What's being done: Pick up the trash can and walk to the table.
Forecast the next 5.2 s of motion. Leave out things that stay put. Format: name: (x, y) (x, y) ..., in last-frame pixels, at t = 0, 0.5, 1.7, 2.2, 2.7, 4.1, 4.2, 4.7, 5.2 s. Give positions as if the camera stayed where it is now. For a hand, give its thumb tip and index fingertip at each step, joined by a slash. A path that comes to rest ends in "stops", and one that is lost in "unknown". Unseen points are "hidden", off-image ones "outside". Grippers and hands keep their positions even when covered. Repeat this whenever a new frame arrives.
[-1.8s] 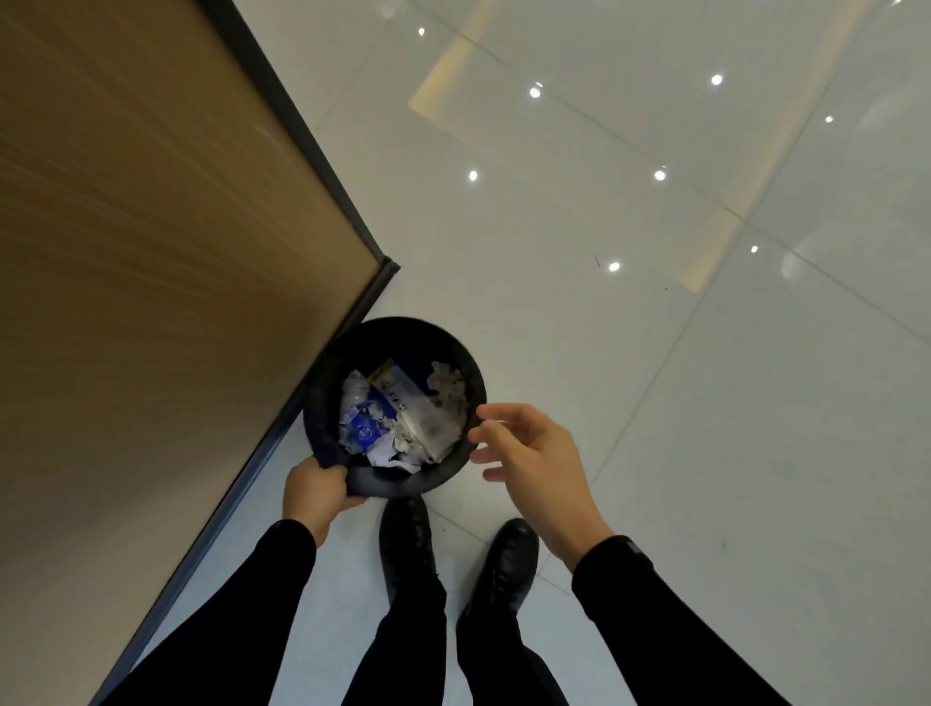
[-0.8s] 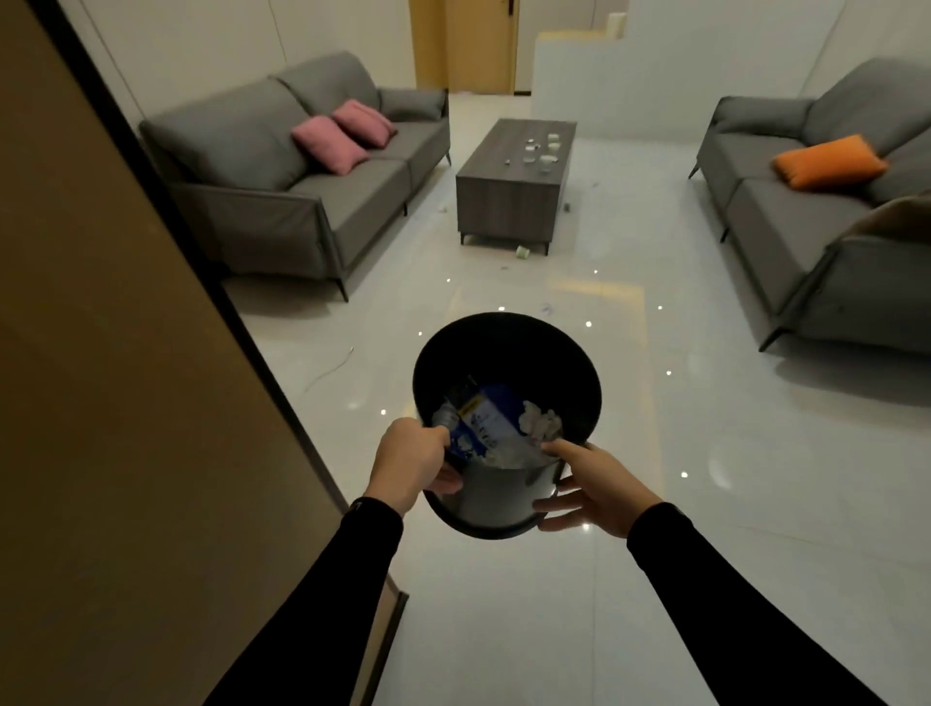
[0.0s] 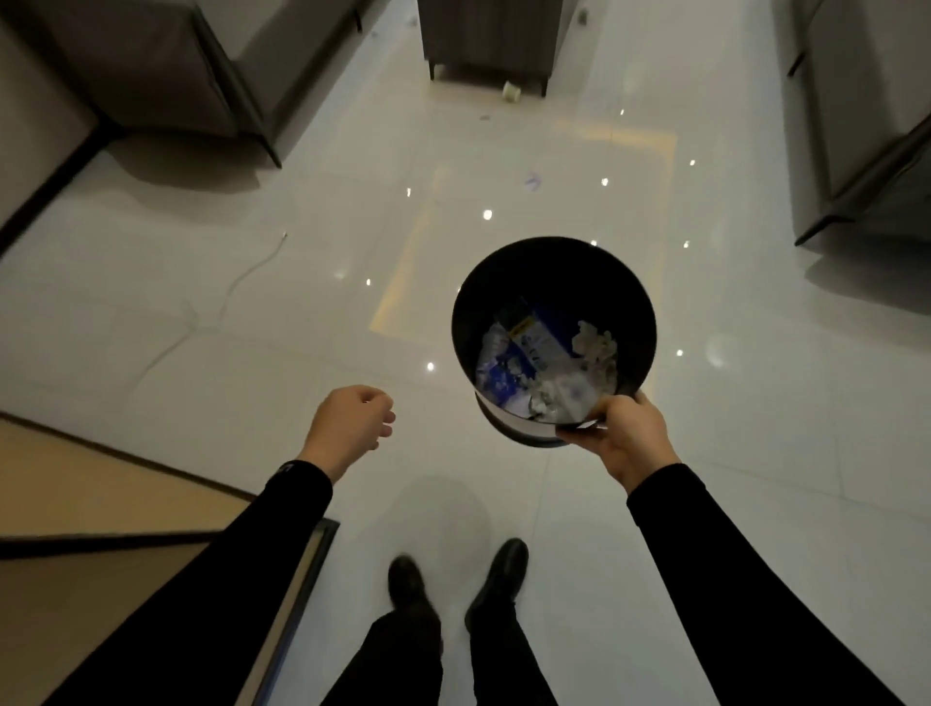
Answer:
black round trash can: (553, 341) (564, 333) (583, 71) (588, 9) (550, 83) outside outside outside outside
left hand: (384, 398)/(396, 406) (391, 419)/(402, 422) (479, 52)/(488, 56) outside (491, 63)/(498, 62) outside outside outside outside
right hand: (587, 418)/(591, 381) (578, 403)/(587, 384) (604, 110)/(607, 103) (615, 33)/(612, 33) (577, 95)/(567, 98) outside outside outside outside

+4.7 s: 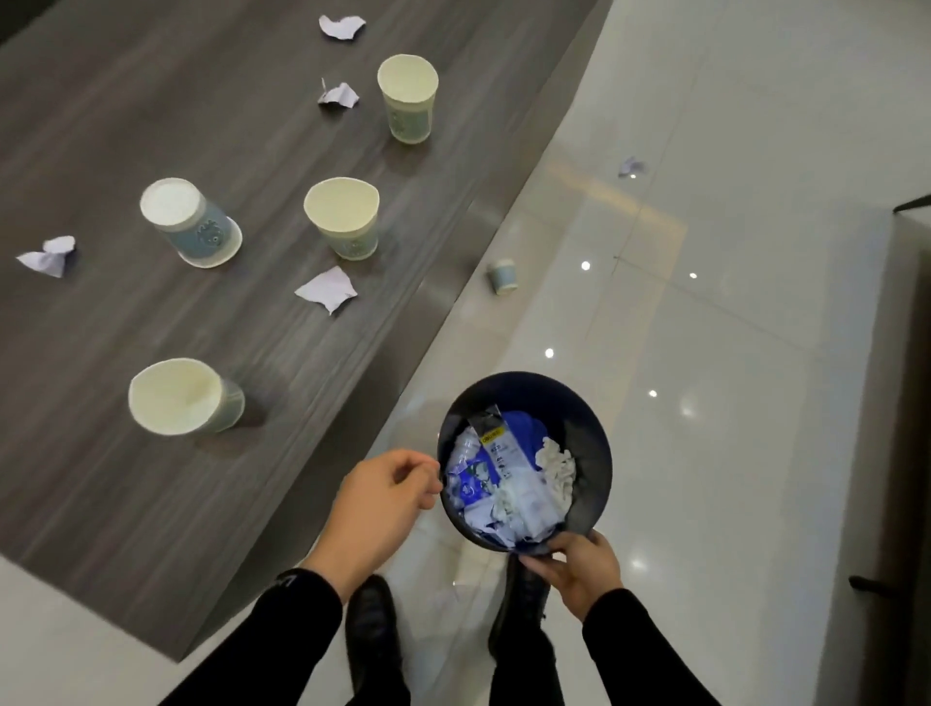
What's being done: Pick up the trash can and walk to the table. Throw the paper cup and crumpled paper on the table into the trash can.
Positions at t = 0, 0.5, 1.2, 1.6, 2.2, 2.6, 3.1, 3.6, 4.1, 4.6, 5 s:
black round trash can: (525, 463) (517, 423) (514, 442) stops
blue and white paper cup: (185, 397) (185, 397) (185, 397) (185, 397) (499, 419) (490, 462) stops
blue and white paper cup: (345, 217) (345, 217) (345, 217) (345, 217) (345, 217) (345, 217) (464, 291) (496, 426) stops
blue and white paper cup: (191, 223) (191, 223) (191, 223) (191, 223) (191, 223) (191, 223) (191, 223) (191, 223) (198, 248) (438, 258) (524, 412)
left hand: (424, 470)/(443, 476) (439, 396)/(453, 397) (323, 379)/(334, 369) (250, 402)/(144, 349) (495, 396)/(442, 325) (227, 304)/(228, 293) (101, 327)/(107, 316) (131, 302)/(138, 287) (29, 307)/(19, 289) (233, 264)/(234, 250) (299, 298)/(308, 282)
right hand: (545, 554)/(556, 529) (525, 465)/(521, 472) (492, 388)/(482, 369) (321, 346)/(314, 332) (560, 259)/(551, 262) (305, 150)/(357, 131) (454, 257)/(454, 242) (446, 293)/(449, 289) (124, 254)/(145, 192) (387, 240)/(410, 184) (517, 379)/(552, 335)

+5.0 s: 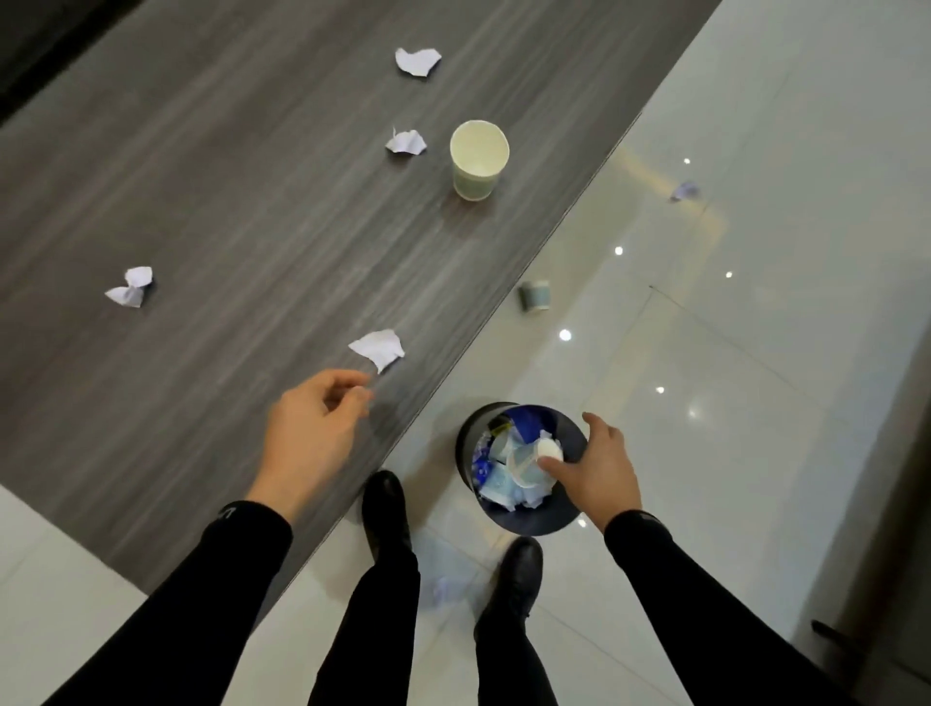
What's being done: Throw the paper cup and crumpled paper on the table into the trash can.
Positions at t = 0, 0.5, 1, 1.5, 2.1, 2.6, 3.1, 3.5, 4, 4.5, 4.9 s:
blue and white paper cup: (540, 459) (533, 438) stops
blue and white paper cup: (479, 159) (480, 160) (492, 179) (587, 413) (542, 464) stops
white crumpled paper: (378, 348) (378, 348) (378, 348) (378, 348) (378, 348) (370, 336) (551, 438) (538, 489) hidden hidden hidden
white crumpled paper: (131, 287) (131, 287) (131, 287) (131, 287) (131, 287) (131, 287) (131, 287) (131, 287) (131, 287) (146, 274) (243, 227)
left hand: (362, 389)/(374, 383) (297, 319)/(301, 309) (273, 315)/(277, 305) (385, 353)/(400, 343) (277, 390)/(282, 378) (129, 419)/(129, 412) (307, 363)/(311, 357) (395, 382)/(408, 375) (214, 350)/(218, 339) (152, 276)/(134, 261) (255, 221)/(255, 209)
right hand: (541, 455)/(578, 413) (451, 163)/(485, 116) (473, 174)/(470, 169) (593, 418)/(594, 415) (444, 369)/(444, 347) (372, 342)/(376, 336) (551, 449)/(550, 441) (598, 461)/(606, 445) (312, 281)/(303, 269) (359, 212)/(349, 200) (380, 184)/(383, 149)

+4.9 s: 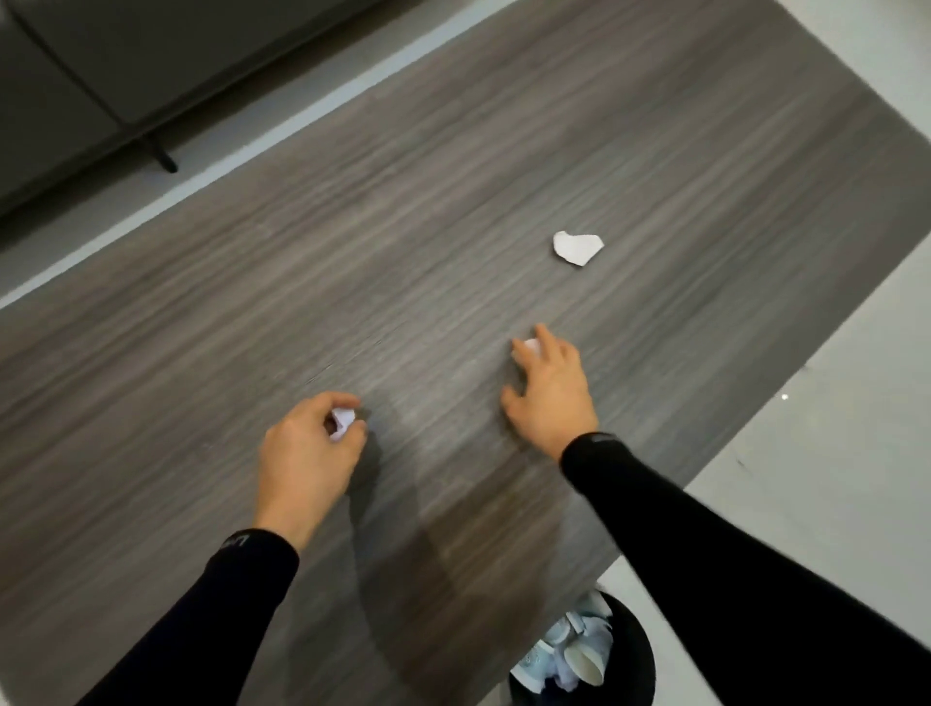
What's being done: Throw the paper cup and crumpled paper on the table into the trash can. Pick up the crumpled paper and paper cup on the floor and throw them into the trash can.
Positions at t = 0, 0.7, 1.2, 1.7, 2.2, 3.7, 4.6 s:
white crumpled paper: (342, 422) (403, 440) (457, 435) (600, 610) outside hidden hidden
white crumpled paper: (531, 346) (486, 395) (472, 437) (623, 624) outside hidden hidden
white crumpled paper: (577, 247) (517, 302) (467, 415) (610, 592) outside hidden hidden
left hand: (358, 421)/(361, 406) (418, 442)/(417, 416) (476, 450)/(456, 400) (603, 632)/(614, 613) outside outside outside
right hand: (504, 386)/(513, 338) (490, 342)/(493, 306) (482, 439)/(474, 398) (619, 619)/(607, 588) outside outside outside

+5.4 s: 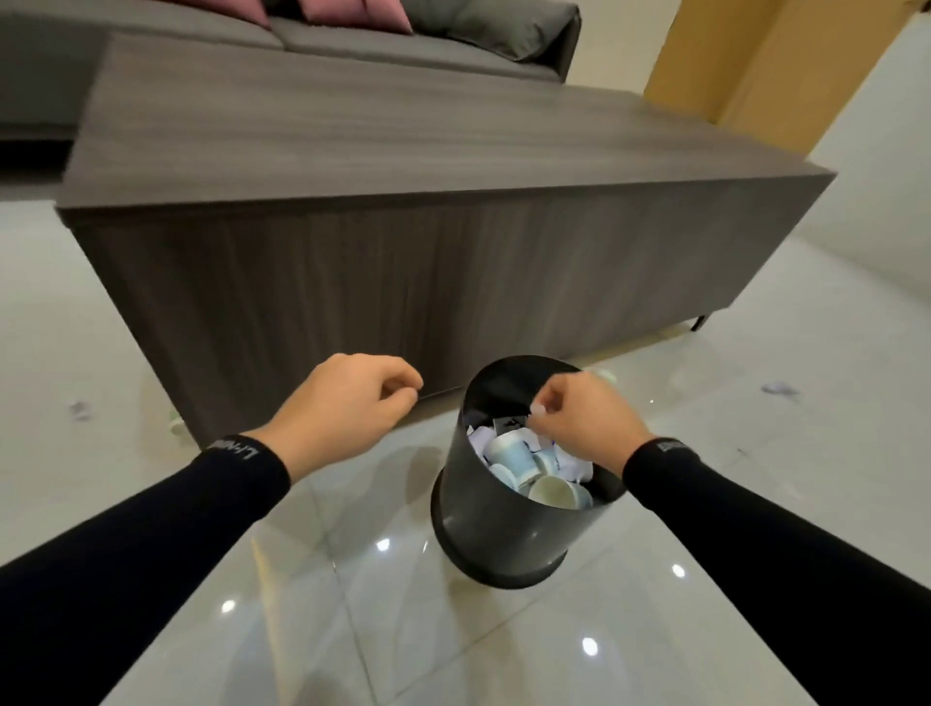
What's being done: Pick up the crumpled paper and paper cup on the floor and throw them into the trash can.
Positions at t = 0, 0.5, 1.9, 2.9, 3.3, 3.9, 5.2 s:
black round trash can: (524, 469) (524, 469) (524, 469) (524, 469) (524, 469) (524, 469) outside
green and white paper cup: (179, 426) (179, 426) (179, 426) (181, 444) (270, 520) outside outside
large white crumpled paper: outside outside (39, 448) (334, 395) hidden hidden hidden
left hand: (415, 385)/(427, 381) (72, 446)/(93, 442) (61, 457)/(66, 460) (154, 437)/(134, 452) (215, 528)/(213, 539) (437, 435)/(458, 409) outside
right hand: (532, 415)/(537, 421) (124, 469)/(119, 472) (88, 512)/(79, 505) (342, 400)/(337, 391) (527, 429)/(569, 406) (593, 489)/(634, 492) outside

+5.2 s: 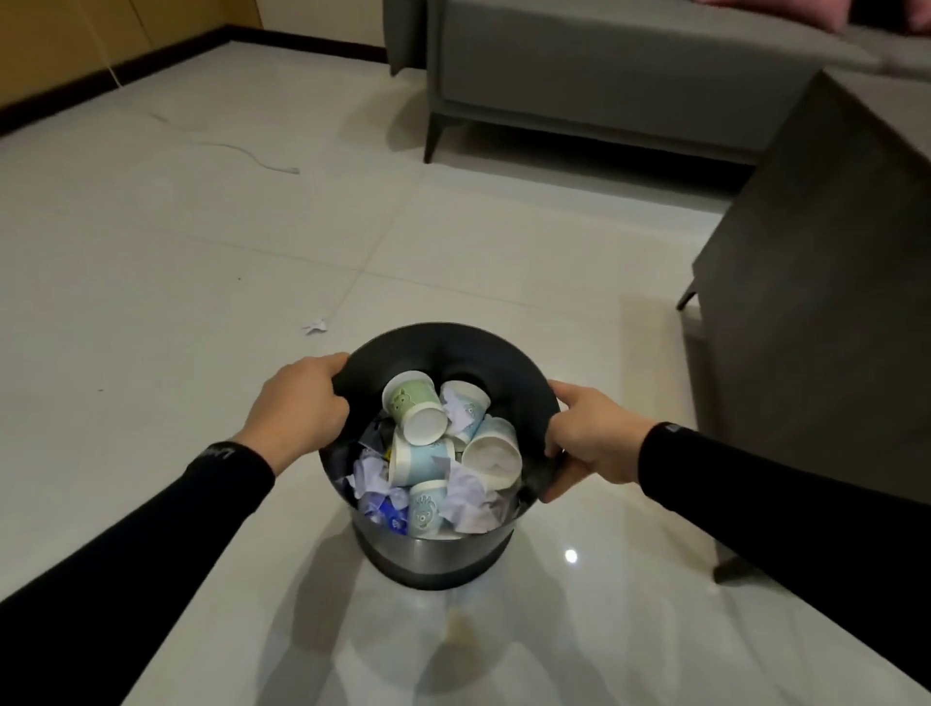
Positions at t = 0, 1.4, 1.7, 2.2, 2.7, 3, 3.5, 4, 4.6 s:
black round trash can: (438, 451) (475, 448) (475, 448) (475, 448) (475, 448) (475, 448) (475, 448) (470, 461) (515, 398)
small crumpled paper scrap: (316, 328) (316, 328) (316, 328) (316, 328) (324, 323) (329, 311) (408, 357) hidden hidden
left hand: (326, 398)/(362, 363) (313, 317)/(323, 324) (289, 328)/(293, 338) (296, 338)/(299, 337) (317, 343)/(323, 321) (321, 324)/(325, 304) (369, 375)/(388, 369) (350, 438)/(352, 458) (428, 308)/(462, 302)
right hand: (555, 447)/(510, 402) (423, 395)/(404, 384) (412, 317)/(397, 309) (349, 302)/(335, 306) (353, 290)/(328, 277) (348, 299)/(348, 293) (395, 320)/(369, 319) (489, 371)/(491, 351) (712, 350)/(708, 344)

